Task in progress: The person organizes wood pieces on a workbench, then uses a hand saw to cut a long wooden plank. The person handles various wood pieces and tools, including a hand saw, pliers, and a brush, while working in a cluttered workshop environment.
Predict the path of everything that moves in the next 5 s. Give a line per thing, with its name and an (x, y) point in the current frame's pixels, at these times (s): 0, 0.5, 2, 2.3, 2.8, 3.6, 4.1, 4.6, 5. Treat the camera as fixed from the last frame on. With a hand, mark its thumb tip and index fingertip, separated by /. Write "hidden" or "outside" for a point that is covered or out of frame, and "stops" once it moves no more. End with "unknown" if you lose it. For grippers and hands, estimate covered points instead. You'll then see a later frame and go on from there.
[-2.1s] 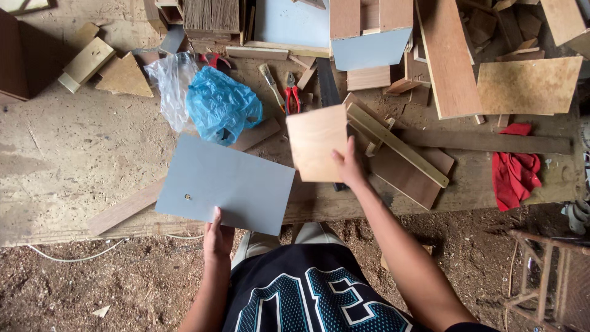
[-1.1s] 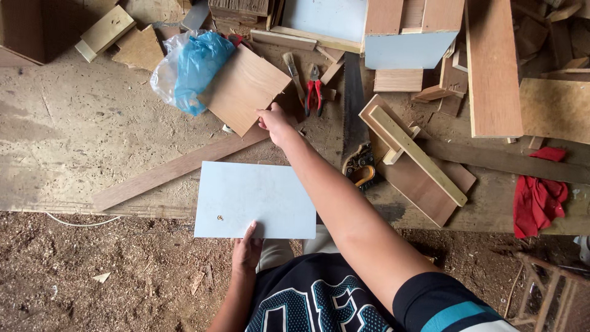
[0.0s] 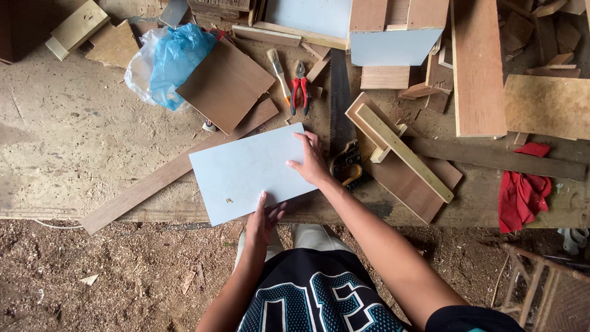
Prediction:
pale blue-grey rectangular panel: (254, 173) (258, 172) (270, 170) stops
square plywood piece: (226, 86) (226, 86) (226, 86) (226, 86) (226, 86) (281, 76) (279, 77) (267, 75) (267, 75)
hand saw: (341, 120) (341, 120) (341, 120) (341, 120) (341, 120) (341, 120) (362, 106) (353, 119) (350, 120)
paintbrush with orange-tipped handle: (280, 77) (280, 77) (290, 75) (286, 69) (294, 69) (303, 82) (309, 89) stops
red-handled pliers: (300, 87) (300, 87) (300, 87) (306, 79) (314, 79) (322, 85) stops
left hand: (262, 194)/(272, 199) (275, 195)/(283, 199) (209, 155)/(206, 141) (209, 160)/(208, 140) (217, 107)/(207, 98) (284, 117)/(284, 108) (265, 122)/(262, 108) (217, 152)/(216, 140) (221, 174)/(210, 158)
right hand: (288, 164)/(296, 134) (294, 160)/(300, 132) (296, 109)/(298, 91) (287, 104)/(287, 90) (301, 110)/(297, 94) (315, 122)/(305, 106) (344, 153)/(345, 142) (364, 164)/(372, 150) (364, 163)/(372, 150)

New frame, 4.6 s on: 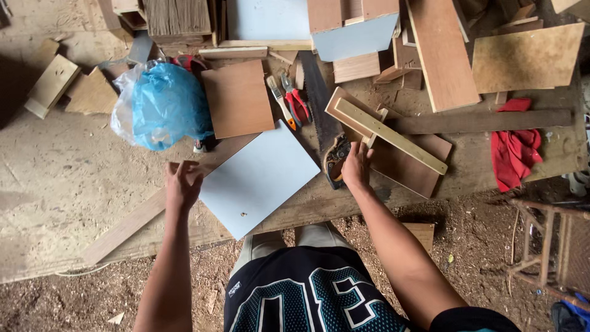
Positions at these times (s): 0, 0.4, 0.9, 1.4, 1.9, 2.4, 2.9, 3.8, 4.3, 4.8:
pale blue-grey rectangular panel: (258, 180) (255, 178) (254, 177) (242, 173) stops
hand saw: (324, 122) (325, 120) (329, 121) (330, 140) (326, 133) (281, 122) (249, 140) (188, 168) (187, 179) (184, 177)
long narrow wooden plank: (171, 195) (171, 195) (171, 195) (171, 195) (164, 191) (168, 186) (168, 184) (166, 188) (154, 190) (148, 192)
left hand: (200, 174)/(196, 163) (208, 195)/(194, 182) (210, 198)/(197, 186) (198, 189)/(185, 175) (180, 192)/(159, 180) (177, 191)/(154, 177) (175, 191)/(156, 179) (191, 182)/(179, 170) (182, 173)/(182, 170) (181, 173)/(179, 171)
right hand: (349, 159)/(353, 144) (348, 158)/(355, 143) (350, 162)/(358, 144) (358, 194)/(363, 174) (353, 200)/(352, 186) (320, 187)/(312, 172) (295, 200)/(288, 168) (237, 221)/(238, 205) (231, 226)/(234, 210) (227, 229)/(232, 211)

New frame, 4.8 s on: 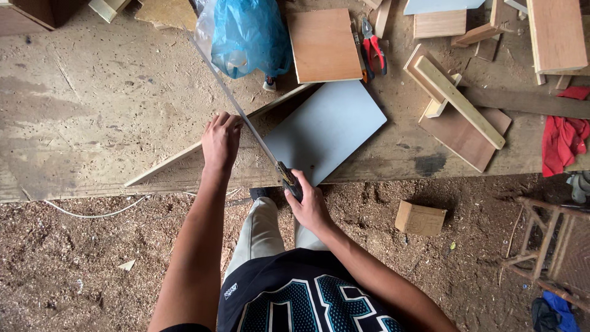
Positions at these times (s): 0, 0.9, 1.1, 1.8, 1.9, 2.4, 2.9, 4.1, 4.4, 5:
square plywood piece: (324, 46) (324, 46) (324, 46) (324, 46) (346, 32) (318, 25) (295, 21) (266, 31) stops
hand saw: (251, 127) (266, 132) (281, 121) (381, 98) (383, 101) (383, 109) (389, 105) (382, 102) stops
long narrow wooden plank: (221, 135) (245, 140) (262, 137) (273, 128) (273, 128) (273, 128) (273, 128) (264, 128) (261, 132) (261, 135)
left hand: (239, 125)/(238, 123) (250, 133)/(246, 133) (261, 138)/(261, 131) (311, 97)/(306, 73) (324, 86)/(324, 59) (288, 66)/(302, 52) (253, 54)/(266, 37) (286, 101)/(289, 95) (281, 104)/(287, 98) (279, 110)/(284, 99)
right hand: (286, 190)/(292, 172) (304, 199)/(308, 175) (317, 190)/(320, 168) (384, 161)/(392, 144) (387, 170)/(393, 153) (386, 173)/(393, 157) (389, 171)/(397, 153) (387, 169)/(393, 151) stops

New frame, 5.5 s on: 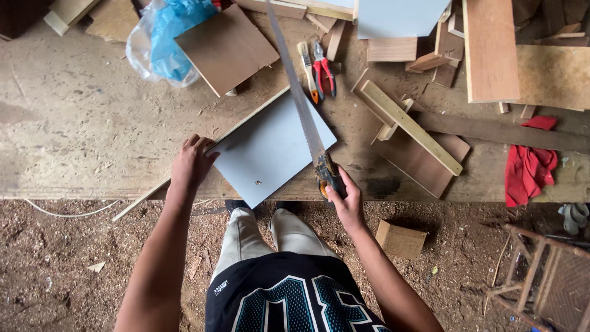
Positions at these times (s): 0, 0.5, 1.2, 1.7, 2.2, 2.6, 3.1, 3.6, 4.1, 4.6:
hand saw: (304, 113) (241, 128) (212, 144) (210, 153) (211, 147) (209, 147) (209, 149) (209, 149) (220, 161) (221, 167)
long narrow wooden plank: (204, 151) (200, 146) (193, 145) (193, 154) (187, 152) (190, 148) stops
left hand: (218, 154)/(212, 142) (226, 160)/(206, 143) (224, 156)/(194, 138) (203, 149)/(199, 146) (210, 146)/(205, 143) (210, 146)/(207, 143) (207, 146)/(204, 144) stops
right hand: (326, 187)/(332, 164) (280, 195)/(282, 170) (255, 199)/(257, 174) (252, 204)/(254, 178) (253, 203)/(256, 178) (248, 206)/(252, 182) (251, 206)/(254, 182) (252, 206)/(253, 182) (264, 215)/(265, 191) (262, 221)/(262, 195)

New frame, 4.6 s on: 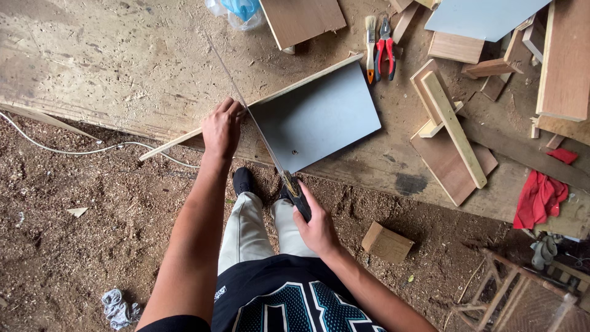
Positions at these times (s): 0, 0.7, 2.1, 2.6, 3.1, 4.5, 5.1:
hand saw: (265, 138) (269, 143) (267, 134) (259, 130) (255, 126) (262, 140) (261, 138)
left hand: (244, 111)/(239, 109) (243, 112)/(241, 105) (248, 109)/(237, 107) (240, 112)/(220, 91) (238, 117)/(228, 96) (239, 118)/(231, 99) (240, 119)/(232, 99)
right hand: (295, 206)/(301, 179) (298, 215)/(306, 185) (291, 197)/(298, 167) (286, 190)/(293, 160) (279, 197)/(287, 168) (285, 206)/(293, 181) (284, 205)/(292, 182)

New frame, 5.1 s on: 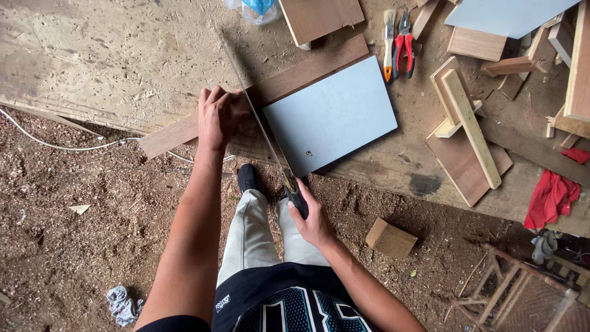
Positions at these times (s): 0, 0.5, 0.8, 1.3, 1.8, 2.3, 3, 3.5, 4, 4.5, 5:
right hand: (291, 202)/(298, 179) (295, 209)/(301, 184) (295, 209)/(301, 183) (299, 211)/(304, 184) (298, 210)/(302, 183) (302, 204)/(306, 178) (299, 205)/(301, 177) (297, 205)/(300, 177) (297, 205)/(300, 176) (302, 207)/(303, 178) (305, 212)/(306, 183)

